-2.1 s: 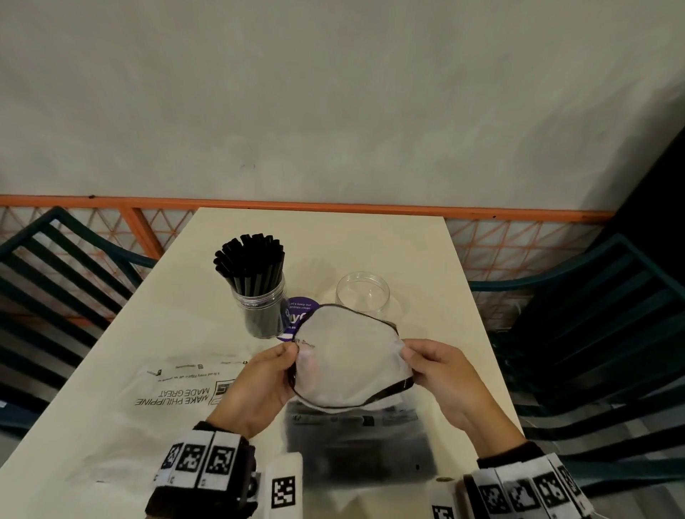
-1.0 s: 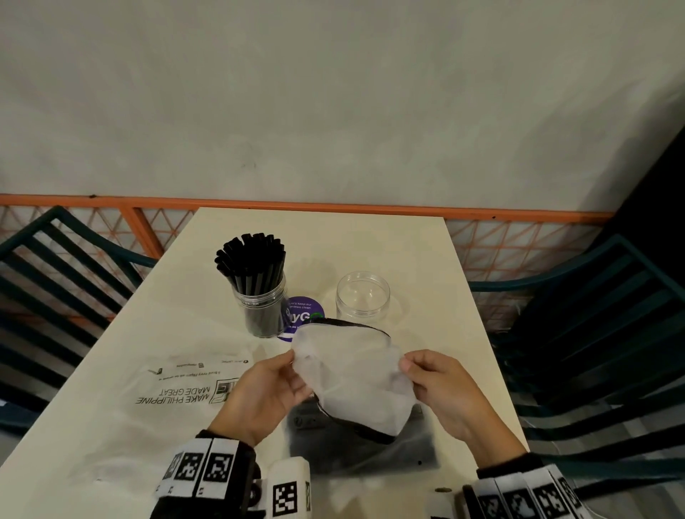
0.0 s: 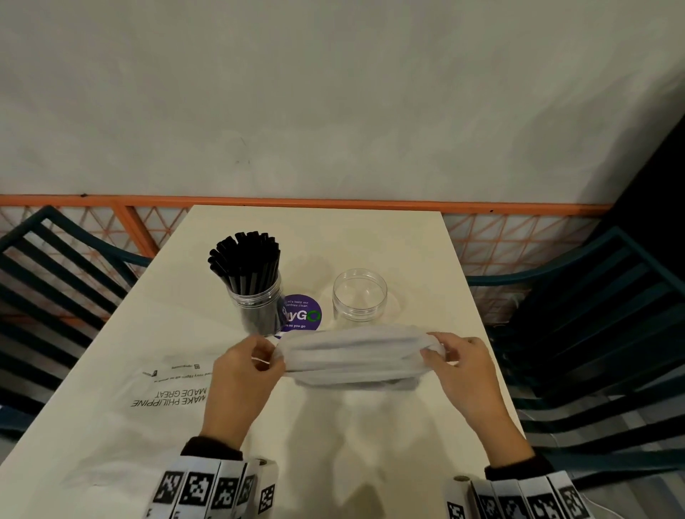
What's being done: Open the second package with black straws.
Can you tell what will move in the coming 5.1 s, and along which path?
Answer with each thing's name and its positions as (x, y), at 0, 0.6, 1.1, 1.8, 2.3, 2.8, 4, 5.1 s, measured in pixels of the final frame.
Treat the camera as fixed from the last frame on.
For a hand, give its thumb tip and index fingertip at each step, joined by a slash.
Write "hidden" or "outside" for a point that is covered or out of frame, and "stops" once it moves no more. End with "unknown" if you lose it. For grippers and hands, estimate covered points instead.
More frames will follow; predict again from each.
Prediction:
frosted plastic bag with WARNING print: (355, 358) (363, 390) (357, 378) (354, 399) (359, 384) (367, 390) (358, 398) (334, 401)
bundle of thin black straws: (355, 369) (361, 419) (357, 396) (359, 391) (362, 382) (367, 391) (363, 404) (332, 391)
left hand: (281, 354)/(278, 352) (293, 371)/(305, 358) (308, 368)/(299, 370) (309, 372)/(324, 380) (316, 375)/(316, 358) (301, 379)/(303, 390) (291, 383)/(279, 377) (298, 375)/(308, 388)
right hand: (424, 350)/(424, 334) (423, 359)/(405, 348) (426, 358)/(427, 346) (399, 374)/(386, 368) (420, 372)/(405, 357) (426, 375)/(421, 372) (422, 381)/(430, 377) (357, 383)/(346, 375)

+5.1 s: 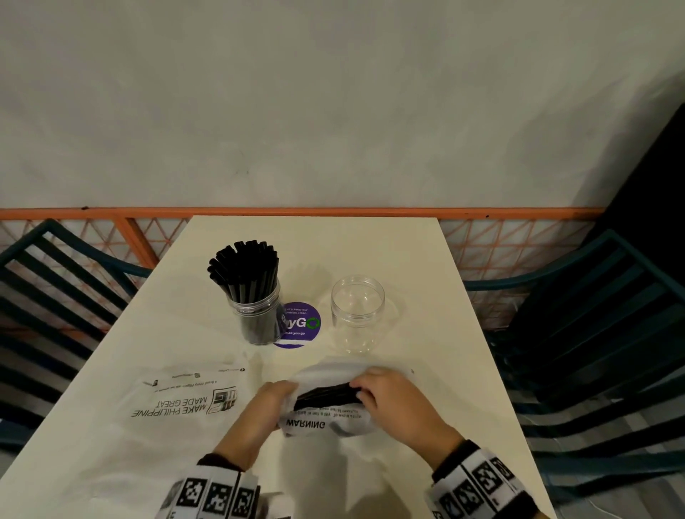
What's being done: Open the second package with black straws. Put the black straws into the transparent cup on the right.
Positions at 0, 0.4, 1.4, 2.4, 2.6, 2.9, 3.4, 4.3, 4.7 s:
frosted plastic bag with WARNING print: (334, 407) (346, 424) (360, 389) (369, 392) (371, 392) (367, 395) (365, 397) (354, 407) (346, 413)
bundle of thin black straws: (332, 397) (349, 408) (358, 389) (393, 380) (394, 381) (395, 373) (393, 372) (379, 375) (358, 372)
left hand: (297, 382)/(307, 394) (296, 408)/(288, 398) (315, 379)/(318, 342) (323, 367)/(326, 359) (345, 380)/(348, 379) (331, 370)/(331, 376) (340, 369)/(319, 382) (326, 363)/(333, 342) (309, 360)/(307, 348)
right hand: (356, 388)/(345, 381) (369, 430)/(375, 362) (364, 365)/(358, 359) (378, 385)/(376, 354) (364, 391)/(371, 352) (372, 387)/(377, 350) (383, 399)/(378, 355) (362, 415)/(363, 365) (379, 447)/(364, 365)

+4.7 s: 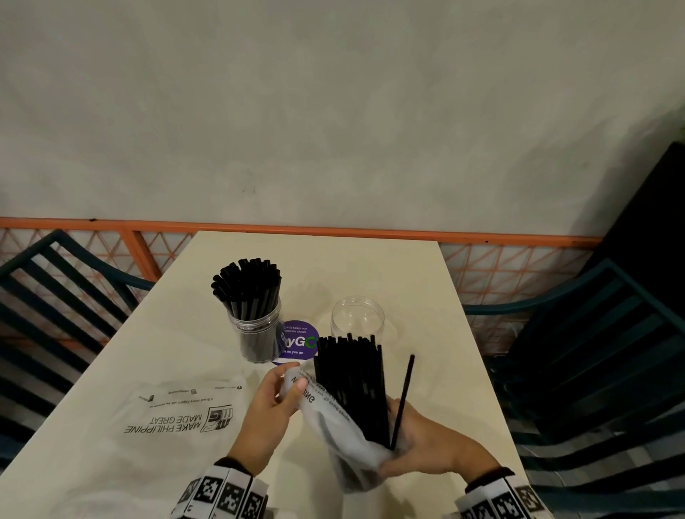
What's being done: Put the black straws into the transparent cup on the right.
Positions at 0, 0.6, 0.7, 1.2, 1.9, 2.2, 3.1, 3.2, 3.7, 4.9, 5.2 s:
frosted plastic bag with WARNING print: (342, 437) (359, 418) (359, 412) (346, 403) (349, 409) (359, 401) (375, 420) (377, 422) (451, 321) (370, 265) (359, 277)
bundle of thin black straws: (355, 394) (352, 370) (352, 365) (354, 356) (344, 363) (338, 364) (360, 413) (372, 417) (401, 318) (365, 293) (363, 305)
left hand: (307, 380)/(306, 368) (323, 390)/(297, 375) (328, 386)/(305, 377) (337, 386)/(326, 386) (356, 421)/(343, 419) (357, 437)/(370, 416) (384, 373)/(386, 355) (391, 371)/(389, 361) (385, 311)/(384, 271) (371, 320)/(342, 277) (344, 304)/(342, 279)
right hand: (375, 473)/(362, 387) (388, 405)/(392, 382) (389, 397)/(398, 392) (354, 414)/(374, 396) (353, 415)/(361, 393) (355, 409)/(364, 375) (362, 434)/(371, 401) (366, 437)/(372, 409) (436, 356)/(450, 312) (376, 322)/(357, 304) (392, 302)/(363, 283)

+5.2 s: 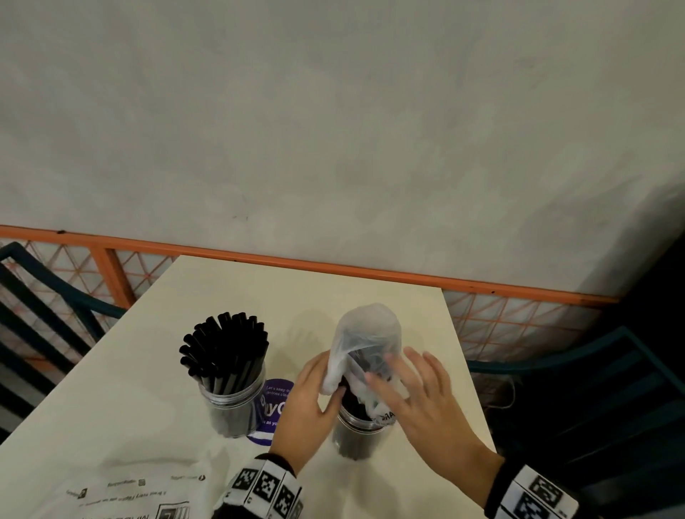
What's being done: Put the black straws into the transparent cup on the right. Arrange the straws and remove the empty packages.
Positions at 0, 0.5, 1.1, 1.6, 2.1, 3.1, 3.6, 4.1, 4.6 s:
frosted plastic bag with WARNING print: (364, 353) (367, 309) (335, 470) outside outside outside outside outside outside
left hand: (343, 385)/(342, 352) (333, 344)/(324, 338) (292, 448)/(303, 408) outside outside outside outside outside outside
right hand: (403, 392)/(370, 365) (437, 346)/(430, 331) (378, 426)/(379, 414) (345, 501)/(323, 465) outside outside outside outside outside

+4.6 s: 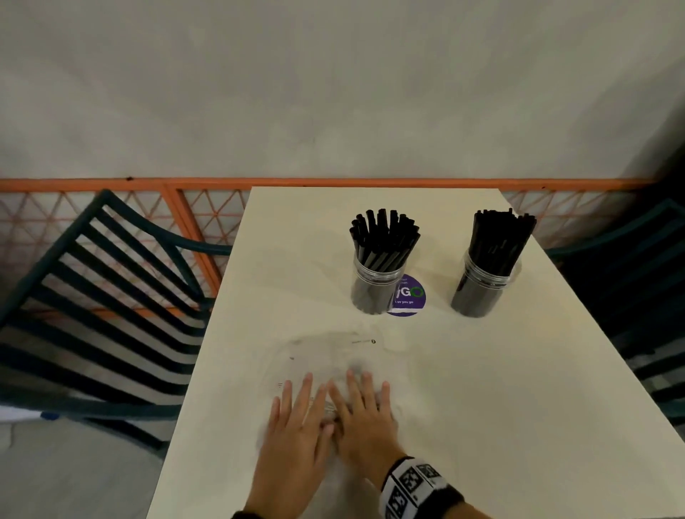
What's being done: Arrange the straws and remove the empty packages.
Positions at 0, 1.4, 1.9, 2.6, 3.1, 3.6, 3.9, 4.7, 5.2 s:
frosted plastic bag with WARNING print: (326, 401) (406, 348) hidden hidden hidden hidden hidden hidden hidden
bundle of thin black straws: (492, 255) (492, 255) (495, 244) (491, 247) (490, 249) (497, 246) (496, 238) (499, 248) (499, 248)
left hand: (326, 420)/(323, 380) (546, 264)/(468, 233) (538, 250)/(497, 208) (531, 250)/(504, 215) (533, 255)/(494, 217) (524, 271)/(481, 208) (530, 244)/(495, 213) (501, 291)/(462, 258) (420, 259)/(343, 233)
right hand: (330, 407)/(339, 379) (519, 267)/(531, 222) (492, 247)/(510, 220) (488, 249)/(485, 226) (487, 252)/(483, 226) (506, 263)/(523, 207) (492, 242)/(500, 208) (507, 318)/(515, 303) (413, 278)/(426, 231)

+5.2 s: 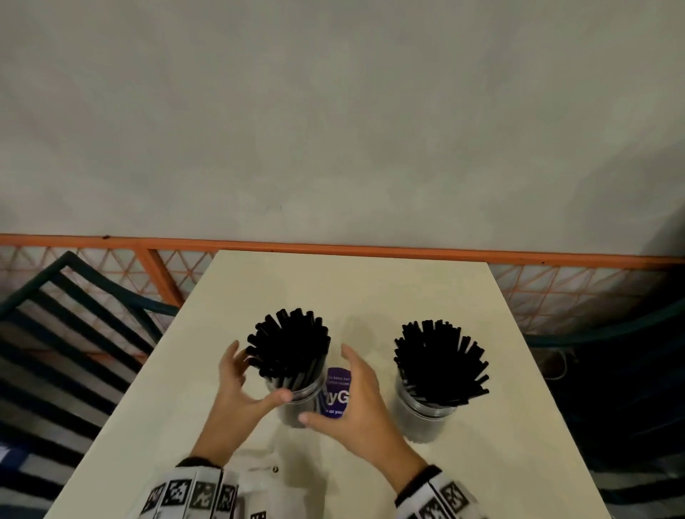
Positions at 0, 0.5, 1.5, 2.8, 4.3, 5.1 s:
frosted plastic bag with MAKE PHILIPPINE print: (262, 490) (262, 490) (262, 490) outside outside outside
left hand: (296, 401)/(243, 338) (312, 384)/(281, 317) (305, 368)/(282, 320) outside outside outside
right hand: (299, 417)/(340, 343) (258, 372)/(294, 310) (263, 372)/(280, 327) outside outside outside

